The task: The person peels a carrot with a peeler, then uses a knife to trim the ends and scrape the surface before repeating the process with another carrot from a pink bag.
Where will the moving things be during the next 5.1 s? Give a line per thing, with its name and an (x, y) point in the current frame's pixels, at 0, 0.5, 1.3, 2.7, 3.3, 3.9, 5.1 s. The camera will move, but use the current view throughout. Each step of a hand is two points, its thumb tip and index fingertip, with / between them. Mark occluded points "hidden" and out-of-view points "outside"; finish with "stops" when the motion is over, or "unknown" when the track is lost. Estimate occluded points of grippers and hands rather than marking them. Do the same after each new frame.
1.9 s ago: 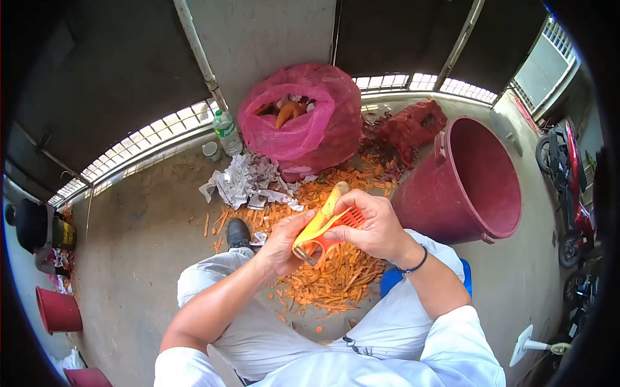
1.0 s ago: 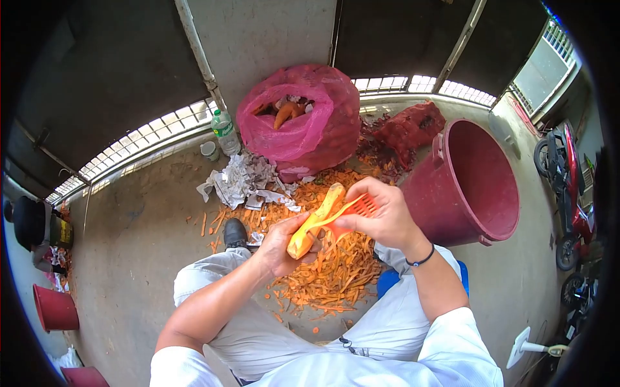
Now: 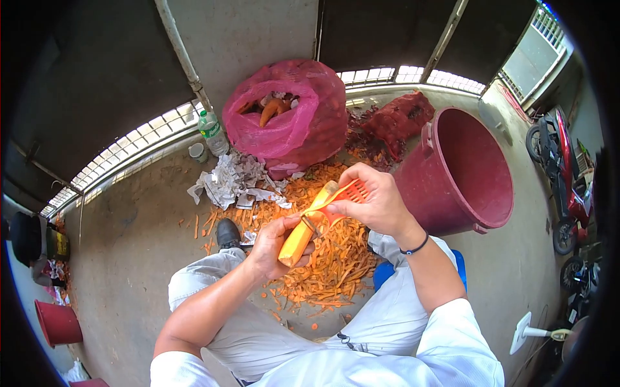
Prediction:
peeled carrot: (306, 225) (308, 236) (307, 238) (305, 226) (307, 230) (308, 227) (292, 223)
orange plastic peeler: (334, 202) (344, 189) (333, 201) (351, 191) (335, 203) (410, 155) (440, 295)
left hand: (295, 214)/(312, 222) (305, 224)/(314, 227) (301, 234)/(316, 220) (293, 227)/(310, 216) (295, 236)/(314, 220) (299, 230)/(309, 215) (279, 224)/(300, 203)
right hand: (333, 205)/(343, 186) (345, 189)/(354, 173) (332, 203)/(342, 185) (348, 194)/(359, 175) (332, 207)/(341, 189) (409, 150)/(421, 143) (449, 277)/(457, 269)

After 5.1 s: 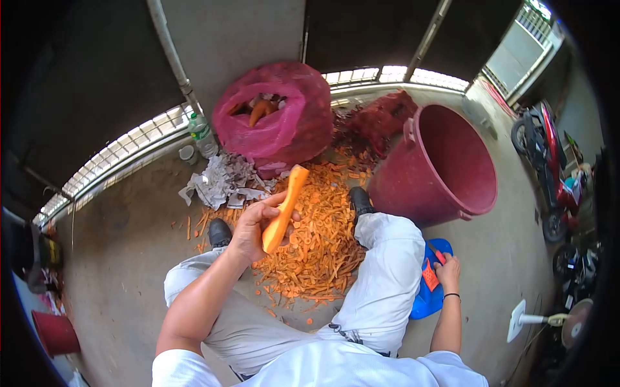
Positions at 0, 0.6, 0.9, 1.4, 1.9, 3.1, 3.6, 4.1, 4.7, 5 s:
peeled carrot: (285, 210) (296, 218) (285, 214) (287, 210) (293, 212) (292, 216) (292, 211) (293, 212) (305, 211) (294, 218)
red-handled knife: (438, 254) (428, 200) (293, 194) (303, 188) (318, 169) (320, 181) (331, 167) (321, 186) (321, 177) (319, 174)
left hand: (273, 210)/(291, 192) (294, 221)/(298, 195) (285, 214)/(291, 192) (287, 215)/(289, 185) (294, 222)/(294, 191) (305, 224)/(296, 199) (305, 229)/(290, 200) (300, 231)/(287, 201) (311, 230)/(305, 210) (304, 223)/(298, 205)
right hand: (438, 264)/(445, 256) (423, 209)/(428, 197) (305, 201)/(314, 189) (313, 193)/(327, 187) (326, 174)/(339, 176) (326, 184)/(340, 187) (336, 171)/(350, 177) (329, 190)/(337, 191) (316, 203)/(310, 185) (318, 187)/(318, 174)

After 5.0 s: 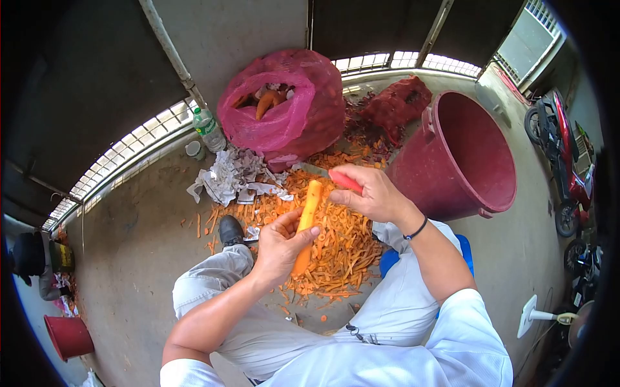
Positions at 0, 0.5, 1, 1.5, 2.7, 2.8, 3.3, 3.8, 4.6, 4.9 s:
peeled carrot: (307, 224) (301, 215) (303, 219) (305, 224) (303, 220) (303, 221) (302, 214) (318, 218) (318, 211) (318, 207)
red-handled knife: (334, 175) (311, 219) (318, 202) (347, 160) (365, 149) (365, 149) (360, 156) (348, 164) (339, 170) (335, 179)
left hand: (318, 231)/(311, 209) (316, 233)/(303, 203) (318, 233)/(308, 210) (318, 241)/(307, 211) (294, 221)/(306, 208) (292, 220)/(305, 209) (287, 220)/(301, 203) (305, 224)/(314, 208) (318, 232)/(321, 216) (320, 232)/(320, 217)
right hand: (334, 191)/(333, 175) (320, 223)/(332, 221) (326, 210)/(345, 206) (352, 166)/(366, 172) (350, 166)/(353, 165) (350, 165)/(353, 166) (346, 166)/(355, 163) (336, 190)/(329, 173) (341, 182)/(342, 166) (340, 189)/(356, 187)

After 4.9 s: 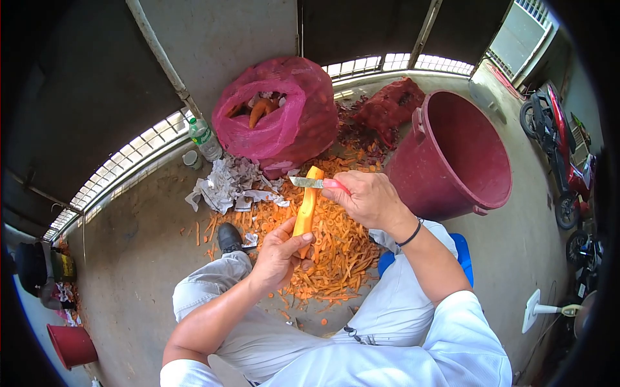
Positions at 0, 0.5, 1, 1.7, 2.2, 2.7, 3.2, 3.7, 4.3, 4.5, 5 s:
peeled carrot: (307, 211) (310, 218) (293, 197) (297, 199) (287, 217) (296, 212) (295, 216) (302, 222) (299, 225) (299, 225) (296, 218)
red-handled knife: (323, 184) (351, 159) (303, 213) (304, 212) (339, 168) (320, 196) (313, 211) (317, 211) (348, 171) (329, 192) (318, 218)
left hand: (310, 235)/(310, 220) (310, 244)/(312, 231) (300, 224)/(293, 216) (302, 228)/(287, 219) (297, 232)/(282, 216) (301, 223)/(292, 203) (300, 222)/(301, 208) (307, 229)/(309, 216) (304, 235)/(306, 213) (298, 231)/(300, 208) (307, 233)/(301, 218)
right hand: (327, 193)/(344, 190) (355, 165)/(361, 172) (311, 219)/(326, 216) (312, 217)/(331, 213) (342, 175)/(354, 183) (314, 215)/(308, 213) (318, 216)/(328, 211) (322, 217)/(341, 215) (353, 176)/(357, 181) (334, 196)/(339, 194) (324, 226)/(333, 221)

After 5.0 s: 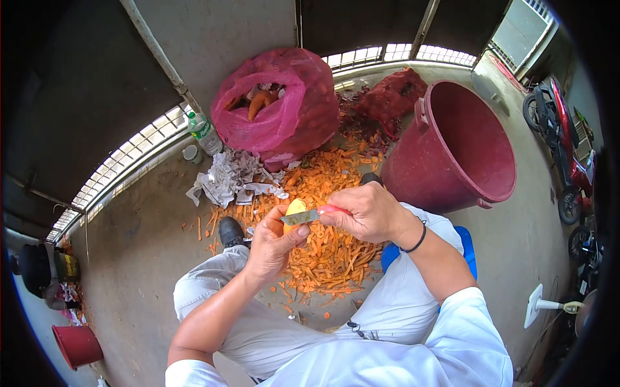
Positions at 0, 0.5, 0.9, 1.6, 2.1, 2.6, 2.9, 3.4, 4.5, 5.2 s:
peeled carrot: (294, 213) (296, 212) (301, 225) (306, 221) (293, 212) (291, 211) (303, 212) (308, 221) (307, 213) (304, 205)
red-handled knife: (318, 213) (317, 215) (330, 199) (330, 194) (324, 185) (327, 182) (334, 205) (346, 182) (337, 180) (338, 175)
left hand: (307, 229)/(300, 213) (304, 225)/(295, 209) (308, 240)/(298, 218) (316, 238)/(305, 208) (303, 227)/(291, 201) (302, 222)/(299, 200) (308, 229)/(301, 205) (311, 238)/(300, 214) (308, 233)/(284, 193) (307, 229)/(279, 184)
right hand: (324, 221)/(334, 215) (324, 222)/(342, 215) (337, 206)/(347, 204) (319, 223)/(312, 198) (316, 223)/(310, 198) (326, 193)/(327, 188) (338, 219)/(342, 203) (347, 190)/(350, 190) (319, 214)/(315, 195) (319, 213)/(315, 190)

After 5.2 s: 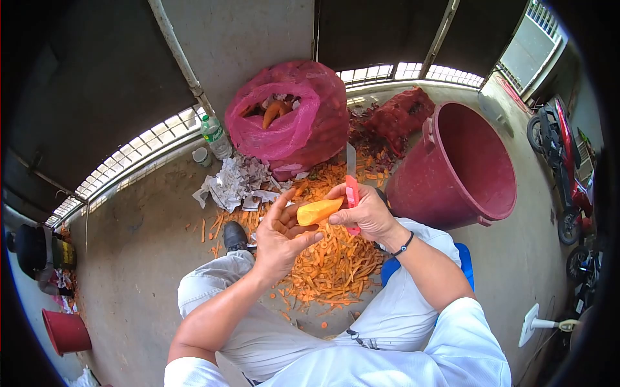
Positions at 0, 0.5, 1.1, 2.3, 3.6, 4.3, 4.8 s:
peeled carrot: (319, 211) (323, 212) (436, 130) hidden hidden hidden hidden
orange plastic peeler: hidden hidden hidden (452, 282) (469, 215) (442, 206) (441, 202)
red-handled knife: (352, 186) (358, 188) (458, 142) (456, 242) hidden hidden hidden
left hand: (321, 234)/(296, 190) (315, 227)/(310, 205) (265, 184)/(265, 176) (276, 189)/(275, 185) (310, 116)/(304, 102) (342, 131)/(339, 114) (333, 133)/(334, 125)
right hand: (332, 219)/(329, 198) (333, 226)/(332, 202) (440, 133)/(447, 128) (455, 252)/(461, 247) (463, 236)/(469, 221) (438, 227)/(442, 213) (437, 223)/(442, 210)

